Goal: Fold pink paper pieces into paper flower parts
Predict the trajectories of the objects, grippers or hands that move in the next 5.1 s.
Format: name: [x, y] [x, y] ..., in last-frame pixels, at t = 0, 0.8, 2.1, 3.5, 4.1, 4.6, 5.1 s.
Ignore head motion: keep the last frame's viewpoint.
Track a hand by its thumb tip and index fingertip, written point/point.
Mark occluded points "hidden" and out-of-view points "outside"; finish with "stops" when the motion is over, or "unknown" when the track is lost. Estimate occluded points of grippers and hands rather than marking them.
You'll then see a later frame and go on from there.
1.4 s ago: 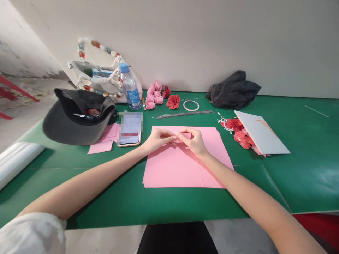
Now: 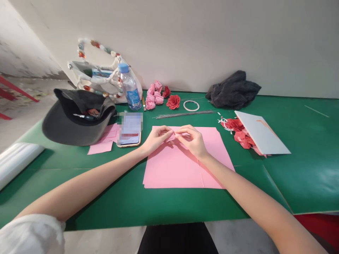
left hand: [175, 132]/[174, 136] [176, 132]/[174, 136] [175, 133]/[173, 138] [173, 130]/[172, 129] stops
right hand: [177, 136]/[176, 135] [177, 134]/[177, 134] [177, 135]/[176, 136] [179, 135]/[174, 135] [175, 140]/[173, 141] [176, 138]/[175, 140] [175, 139]/[181, 137]

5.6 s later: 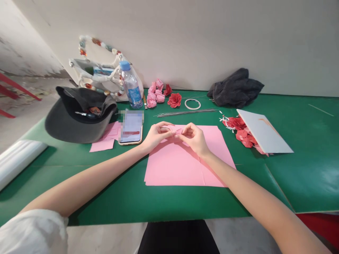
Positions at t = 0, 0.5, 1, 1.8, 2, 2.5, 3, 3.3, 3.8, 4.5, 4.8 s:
left hand: [176, 133]/[175, 128] [176, 132]/[174, 127] [177, 134]/[172, 131] [178, 136]/[174, 130] [179, 138]/[175, 132] [179, 136]/[177, 134] [179, 134]/[177, 138] [179, 134]/[177, 139] [178, 134]/[179, 138] [178, 134]/[177, 137] [178, 134]/[175, 138]
right hand: [176, 136]/[185, 135] [177, 135]/[183, 130] [178, 133]/[181, 128] [178, 133]/[179, 135] [178, 133]/[179, 136] [178, 132]/[181, 135] [178, 132]/[184, 140] stops

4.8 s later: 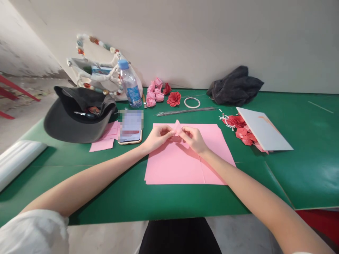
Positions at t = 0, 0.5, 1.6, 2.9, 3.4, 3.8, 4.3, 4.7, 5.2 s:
left hand: [178, 133]/[175, 137] [173, 127]/[172, 128] [174, 128]/[172, 128] [174, 128]/[173, 125] [175, 130]/[173, 129] [176, 132]/[173, 131] [177, 134]/[171, 134] [176, 133]/[171, 129] [177, 131]/[174, 131]
right hand: [177, 131]/[181, 139] [177, 133]/[177, 131] [176, 134]/[175, 135] [178, 132]/[175, 133] [177, 132]/[179, 130] [176, 133]/[179, 131] [178, 132]/[178, 136] [178, 131]/[178, 135] [179, 130]/[180, 133]

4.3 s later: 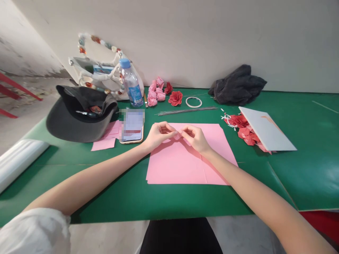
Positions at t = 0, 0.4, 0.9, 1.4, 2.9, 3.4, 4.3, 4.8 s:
left hand: [178, 133]/[173, 133] [178, 132]/[173, 129] [178, 130]/[176, 131] [176, 127]/[176, 126] [175, 126]/[175, 129] [180, 134]/[176, 132] [180, 133]/[178, 135] [181, 136]/[179, 137]
right hand: [180, 131]/[179, 136] [179, 131]/[180, 134] [181, 130]/[182, 133] [184, 126]/[183, 125] [181, 130]/[181, 129] [180, 131]/[180, 131] [181, 130]/[179, 131] [180, 130]/[180, 134]

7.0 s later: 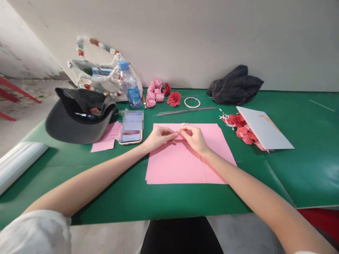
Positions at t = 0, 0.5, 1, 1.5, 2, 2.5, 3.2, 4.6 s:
left hand: [178, 136]/[178, 137] [179, 135]/[178, 136] [177, 131]/[175, 136] [176, 129]/[176, 134] [176, 130]/[175, 133] [176, 131]/[175, 134] [176, 131]/[174, 134] [177, 133]/[175, 130]
right hand: [179, 130]/[177, 133] [178, 131]/[178, 133] [180, 129]/[180, 130] [181, 131]/[181, 131] [176, 136]/[177, 135] [176, 133]/[178, 132] [177, 133]/[178, 135] [175, 140]/[173, 140]

